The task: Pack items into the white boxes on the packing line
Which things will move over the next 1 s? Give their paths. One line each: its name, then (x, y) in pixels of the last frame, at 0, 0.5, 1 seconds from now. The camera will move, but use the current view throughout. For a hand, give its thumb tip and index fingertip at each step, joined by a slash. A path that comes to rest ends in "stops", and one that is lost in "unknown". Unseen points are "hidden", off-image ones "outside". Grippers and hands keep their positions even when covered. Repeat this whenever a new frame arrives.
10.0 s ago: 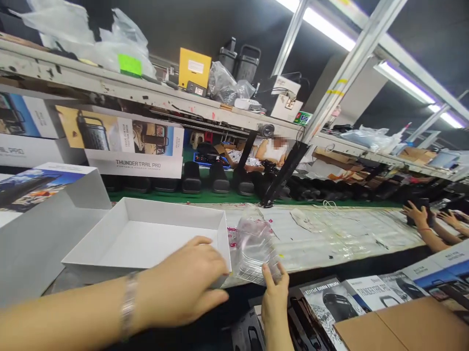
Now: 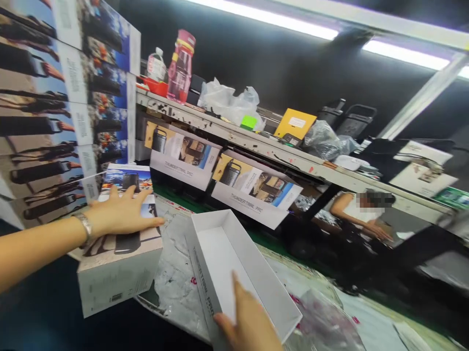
white box tray: (234, 273) (207, 266) (207, 266)
printed box lid: (121, 239) (166, 199) hidden
clear plastic bag: (322, 322) (341, 340) outside
right hand: (223, 310)/(233, 270) outside/(347, 337) outside

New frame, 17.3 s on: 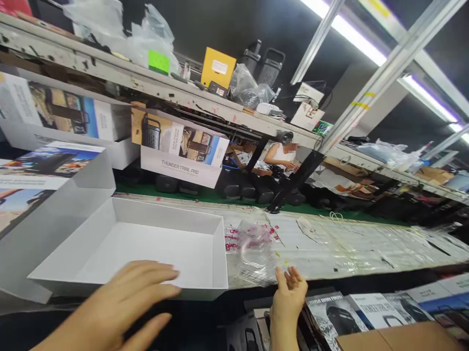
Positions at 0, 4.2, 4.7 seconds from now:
printed box lid: (48, 205) hidden (142, 241)
right hand: (278, 265)/(290, 265) (173, 251)/(180, 223) (214, 225)/(210, 221)

